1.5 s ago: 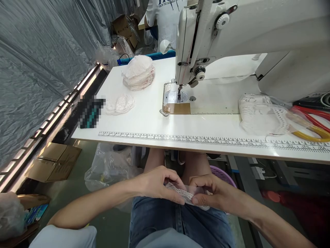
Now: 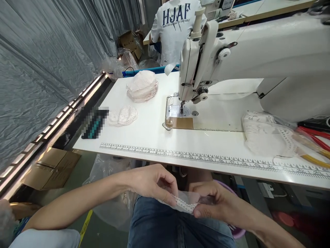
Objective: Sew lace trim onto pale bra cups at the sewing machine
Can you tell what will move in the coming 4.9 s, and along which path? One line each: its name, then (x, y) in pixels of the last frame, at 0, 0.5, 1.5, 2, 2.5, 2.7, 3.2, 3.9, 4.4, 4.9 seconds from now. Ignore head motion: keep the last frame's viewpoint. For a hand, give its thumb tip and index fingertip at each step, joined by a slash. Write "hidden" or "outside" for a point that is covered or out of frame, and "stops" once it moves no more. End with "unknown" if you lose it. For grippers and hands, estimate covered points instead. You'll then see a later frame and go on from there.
pale lace-trimmed mesh bra cup: (185, 203) (207, 150) (186, 122) (188, 115) (188, 113) (190, 109) (191, 111) (192, 110) (187, 108) (187, 163)
left hand: (179, 210)/(178, 204) (194, 141)/(193, 143) (176, 125)/(187, 123) (178, 118)/(186, 113) (178, 116)/(185, 111) (180, 115)/(184, 113) (178, 116)/(182, 119) (176, 117)/(182, 116) (172, 112)/(180, 110) (178, 165)/(182, 157)
right hand: (191, 215)/(193, 216) (214, 145)/(218, 153) (192, 121)/(188, 116) (194, 108)/(189, 112) (194, 106)/(189, 110) (193, 123)/(186, 116) (193, 130)/(188, 124) (191, 125)/(187, 120) (191, 115)/(188, 111) (205, 150)/(208, 161)

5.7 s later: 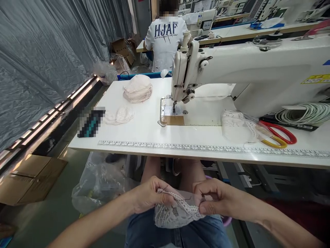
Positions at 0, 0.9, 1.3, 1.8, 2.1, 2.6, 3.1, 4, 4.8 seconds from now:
pale lace-trimmed mesh bra cup: (178, 209) (189, 118) (181, 131) (180, 131) (180, 131) (181, 131) (181, 131) (179, 132) (175, 198)
left hand: (177, 200)/(182, 200) (175, 121)/(176, 124) (171, 141)/(170, 145) (167, 144)/(166, 148) (168, 145)/(172, 143) (170, 146)/(171, 149) (169, 147)/(172, 147) (164, 148)/(170, 143) (169, 191)/(166, 189)
right hand: (195, 210)/(201, 216) (205, 121)/(203, 130) (189, 155)/(183, 147) (187, 156)/(181, 147) (187, 154)/(181, 148) (185, 153)/(179, 147) (180, 157)/(176, 148) (177, 156)/(174, 146) (182, 196)/(184, 199)

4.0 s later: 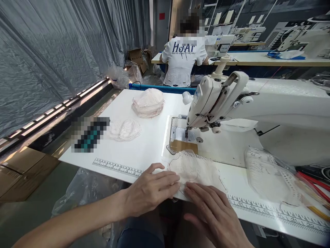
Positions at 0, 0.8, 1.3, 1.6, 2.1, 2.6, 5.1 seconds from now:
pale lace-trimmed mesh bra cup: (194, 172) outside outside outside outside outside (174, 238)
pale lace-trimmed mesh bra cup: (271, 177) (271, 177) (271, 177) (271, 177) (271, 177) (271, 177) (224, 187)
left hand: (173, 191)/(181, 186) outside outside outside outside outside (172, 226)/(167, 234)
right hand: (189, 207)/(185, 189) outside outside outside outside outside (234, 193)/(247, 199)

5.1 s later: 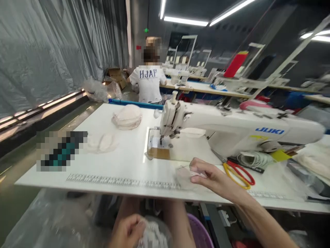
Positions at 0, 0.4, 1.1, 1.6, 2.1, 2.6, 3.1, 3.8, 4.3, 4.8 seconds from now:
pale lace-trimmed mesh bra cup: (153, 235) (150, 234) outside outside (161, 243) outside (158, 244) outside outside outside
pale lace-trimmed mesh bra cup: (187, 178) outside outside outside (163, 243) (162, 247) (160, 241) (162, 246) outside outside
left hand: (151, 223)/(148, 235) (159, 220)/(161, 224) (163, 229)/(165, 232) (160, 236)/(169, 235) (166, 236)/(167, 235) (159, 242)/(159, 244) (156, 244)/(155, 243) outside/(155, 243) outside outside
right hand: (190, 178)/(198, 181) (161, 226)/(170, 239) (167, 232)/(168, 242) (166, 226)/(172, 241) (162, 225)/(170, 242) outside/(164, 225) outside outside outside outside

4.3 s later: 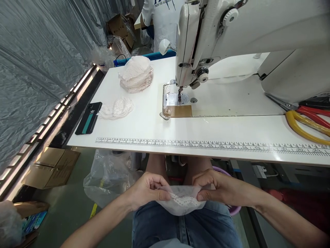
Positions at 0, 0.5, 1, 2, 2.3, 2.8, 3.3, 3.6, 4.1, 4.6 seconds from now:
pale lace-trimmed mesh bra cup: (181, 200) (179, 198) (175, 203) (179, 197) (181, 203) (175, 201) (181, 200) (180, 199) (173, 196) (177, 194)
pale lace-trimmed mesh bra cup: (182, 201) (180, 199) (176, 204) (181, 197) (182, 203) (175, 202) (182, 201) (181, 200) (173, 197) (178, 195)
left hand: (175, 197)/(172, 193) (175, 195)/(170, 191) (178, 209)/(178, 198) (162, 196)/(155, 194) (173, 201)/(174, 195) (174, 203)/(174, 197) (172, 205)/(176, 195) (175, 205)/(178, 195) (176, 201)/(175, 191) (173, 198)/(171, 195)
right hand: (195, 198)/(197, 206) (191, 203)/(190, 206) (187, 205)/(188, 207) (198, 197)/(185, 191) (197, 202)/(187, 202) (183, 208)/(186, 213) (185, 207)/(192, 211) (185, 208)/(186, 205) (177, 202)/(181, 206) (180, 197)/(186, 203)

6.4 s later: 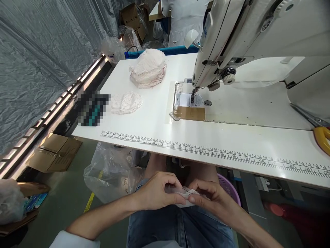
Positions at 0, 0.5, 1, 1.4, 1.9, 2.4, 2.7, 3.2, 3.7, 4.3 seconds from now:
pale lace-trimmed mesh bra cup: (186, 197) (184, 198) (184, 198) (184, 205) (189, 203) (183, 204) (184, 204) (184, 205) (183, 203) (191, 201)
pale lace-trimmed mesh bra cup: (186, 198) (185, 199) (184, 200) (184, 207) (189, 204) (184, 206) (184, 206) (185, 206) (184, 205) (192, 202)
left hand: (188, 202)/(183, 198) (187, 201)/(185, 199) (182, 206)/(180, 201) (180, 197)/(184, 200) (189, 208)/(186, 202) (180, 209)/(182, 203) (177, 205)/(181, 202) (177, 206)/(183, 203) (176, 204)/(180, 201) (188, 212)/(187, 199)
right hand: (187, 196)/(191, 202) (186, 197)/(192, 203) (187, 199)/(194, 203) (194, 196)/(198, 200) (197, 198)/(200, 201) (190, 197)/(194, 200) (196, 195)/(199, 199) (196, 196)/(200, 201) (195, 194)/(199, 199) (190, 195)/(195, 200)

